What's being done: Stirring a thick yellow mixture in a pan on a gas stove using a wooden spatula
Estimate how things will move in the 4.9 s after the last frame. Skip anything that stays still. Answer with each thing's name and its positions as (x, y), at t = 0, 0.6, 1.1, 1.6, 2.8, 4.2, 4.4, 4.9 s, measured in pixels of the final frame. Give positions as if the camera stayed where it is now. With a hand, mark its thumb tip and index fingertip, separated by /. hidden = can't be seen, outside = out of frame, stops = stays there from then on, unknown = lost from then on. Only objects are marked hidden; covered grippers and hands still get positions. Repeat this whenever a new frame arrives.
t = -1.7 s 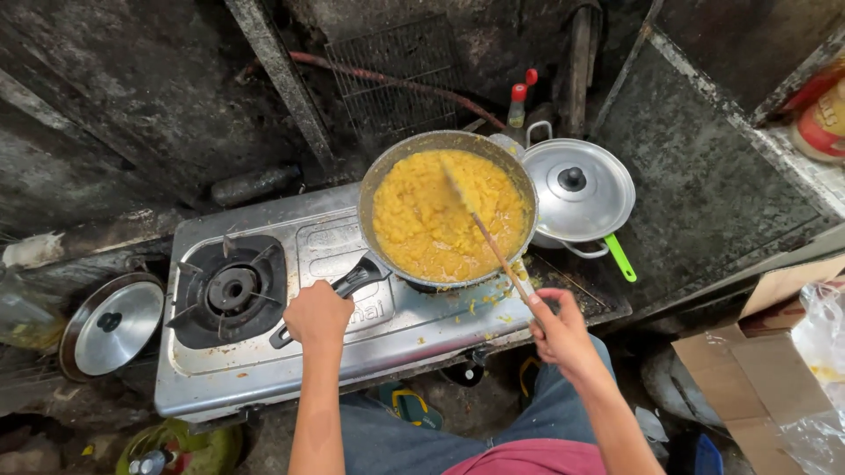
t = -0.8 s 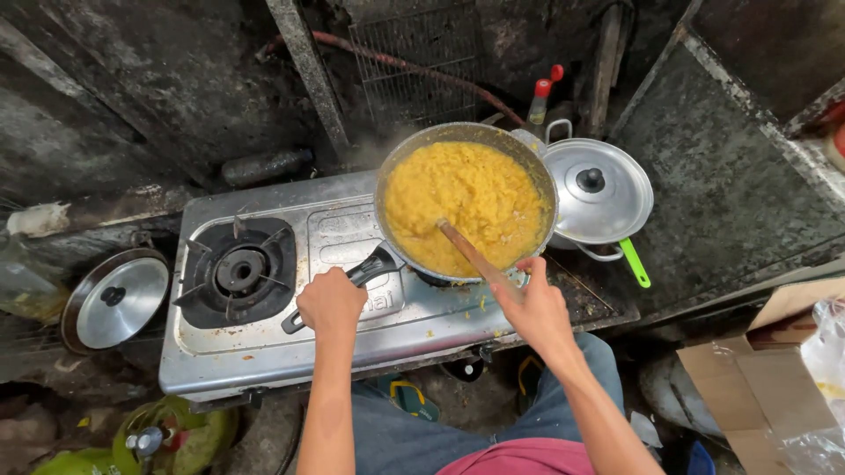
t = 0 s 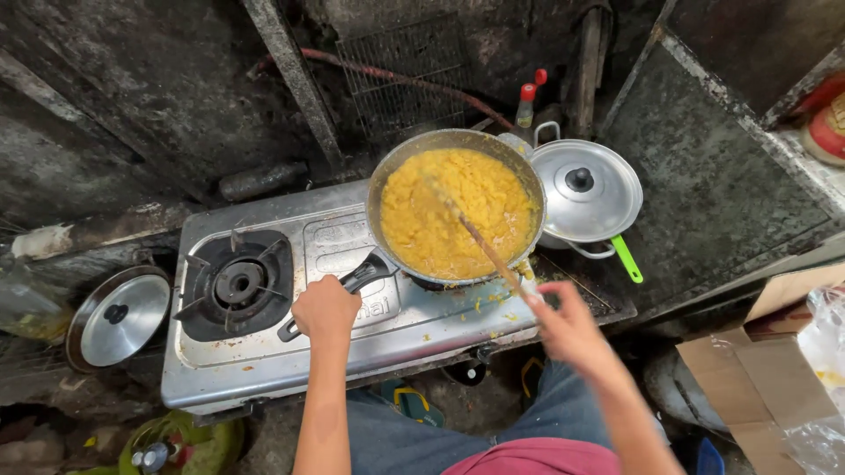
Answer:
wooden spatula: (486, 247) (521, 282) (481, 263) (472, 248) (511, 253) (509, 260) (517, 261) (549, 215)
right hand: (532, 297)/(538, 289) (549, 327)/(581, 295) (496, 297)/(522, 276) (505, 300)/(522, 293) (537, 287)/(549, 266) (554, 297)/(573, 291) (577, 301)/(593, 291) (617, 268)/(651, 256)

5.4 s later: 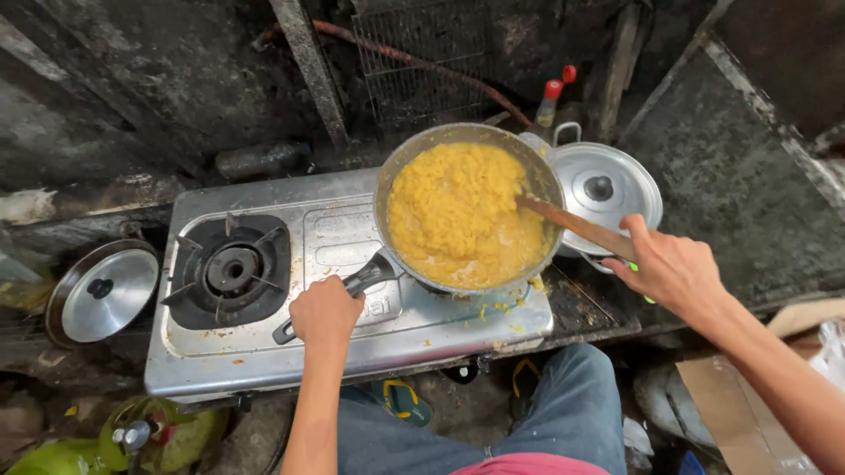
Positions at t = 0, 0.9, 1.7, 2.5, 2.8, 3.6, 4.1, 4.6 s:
wooden spatula: (570, 222) (541, 230) (553, 221) (534, 204) (529, 217) (569, 219) (531, 256) (519, 257)
right hand: (606, 264)/(635, 233) (617, 261)/(615, 254) (610, 257)/(628, 251) (602, 208)/(602, 214) (608, 222)/(609, 232) (654, 233)/(656, 243) (594, 283)/(597, 283) (565, 320)/(576, 323)

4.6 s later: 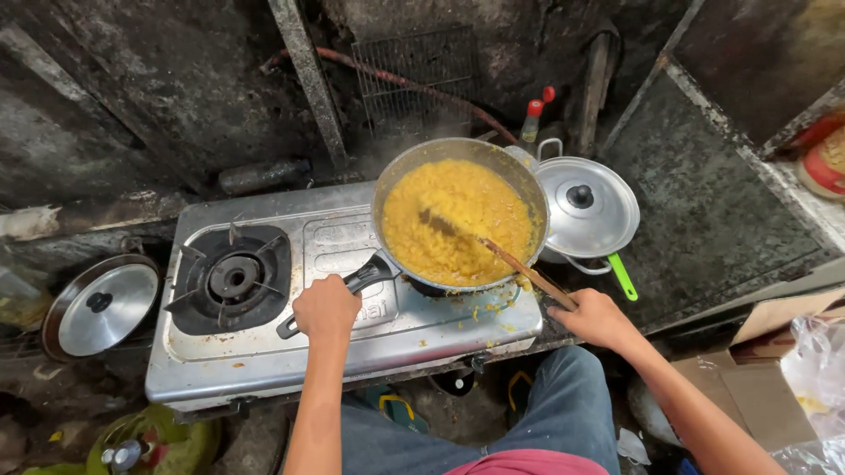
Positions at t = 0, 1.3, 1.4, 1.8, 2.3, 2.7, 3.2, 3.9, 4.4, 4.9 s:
wooden spatula: (508, 259) (522, 236) (544, 235) (553, 210) (580, 222) (547, 268) (484, 272) (508, 249) (538, 210) (570, 164)
right hand: (553, 314)/(563, 319) (562, 301)/(569, 265) (585, 293)/(587, 263) (616, 233)/(619, 238) (661, 222)/(662, 233) (613, 284)/(613, 281) (517, 315)/(531, 325) (531, 306)/(512, 319) (578, 250)/(619, 250) (648, 140)/(659, 146)

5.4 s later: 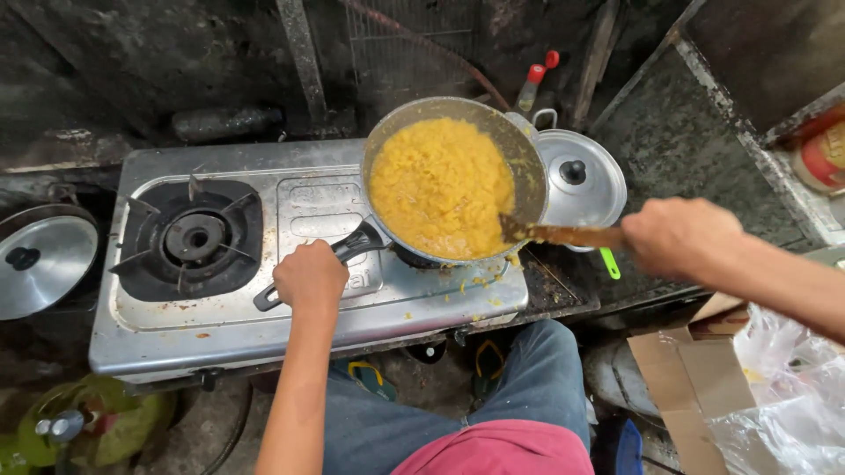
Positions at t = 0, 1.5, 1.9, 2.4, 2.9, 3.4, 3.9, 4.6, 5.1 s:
wooden spatula: (570, 235) (537, 226) (583, 216) (519, 201) (518, 218) (560, 196) (509, 209) (567, 178) (514, 219)
right hand: (645, 246)/(656, 253) (584, 281)/(609, 292) (670, 231)/(664, 251) (562, 235)/(577, 230) (584, 255)/(595, 249) (634, 212)/(631, 223) (560, 238)/(570, 231) (647, 195)/(644, 207) (560, 245)/(568, 237)

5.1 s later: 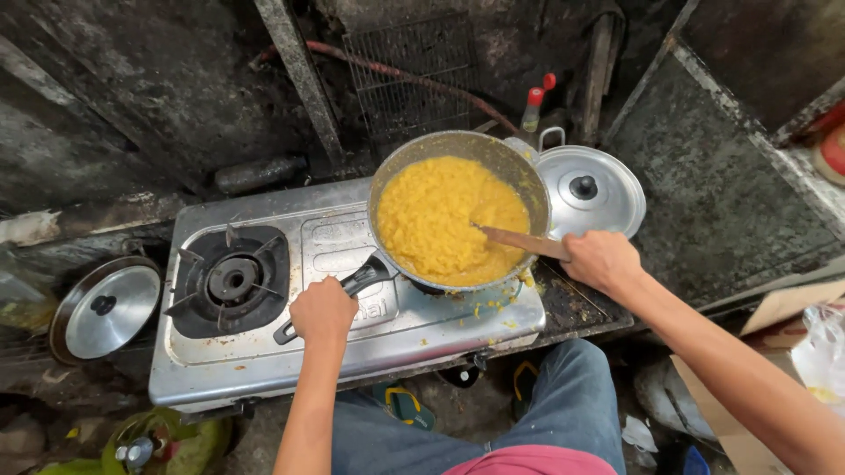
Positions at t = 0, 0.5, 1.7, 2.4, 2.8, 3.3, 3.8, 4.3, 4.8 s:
wooden spatula: (520, 240) (521, 225) (555, 188) (516, 253) (506, 243) (515, 218) (567, 192) (554, 260) (488, 272)
right hand: (568, 263)/(577, 254) (607, 253)/(607, 257) (628, 224)/(646, 232) (564, 274)/(572, 273) (541, 285)/(559, 299) (551, 263)/(559, 288) (659, 203)/(651, 209) (623, 276)/(626, 275) (523, 306)/(536, 307)

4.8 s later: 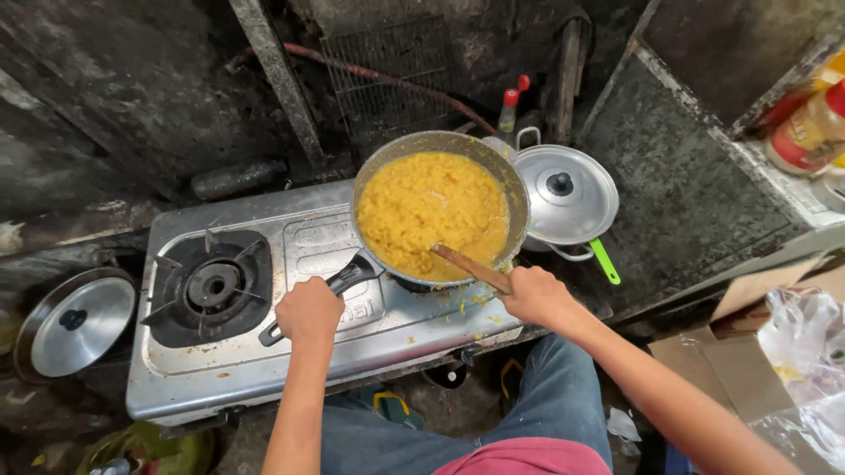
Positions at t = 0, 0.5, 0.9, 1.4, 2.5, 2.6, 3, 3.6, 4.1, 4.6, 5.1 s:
wooden spatula: (470, 267) (458, 242) (478, 246) (534, 256) (455, 253) (462, 254) (541, 241) (497, 251) (473, 245) (466, 235) (470, 227)
right hand: (505, 298)/(518, 299) (480, 286)/(482, 308) (522, 297)/(525, 319) (627, 256)/(633, 269) (476, 291)/(462, 318) (489, 293)/(476, 319) (616, 272)/(639, 268) (541, 277)/(550, 280) (508, 283)/(522, 285) (506, 288)/(511, 294) (494, 279)/(490, 297)

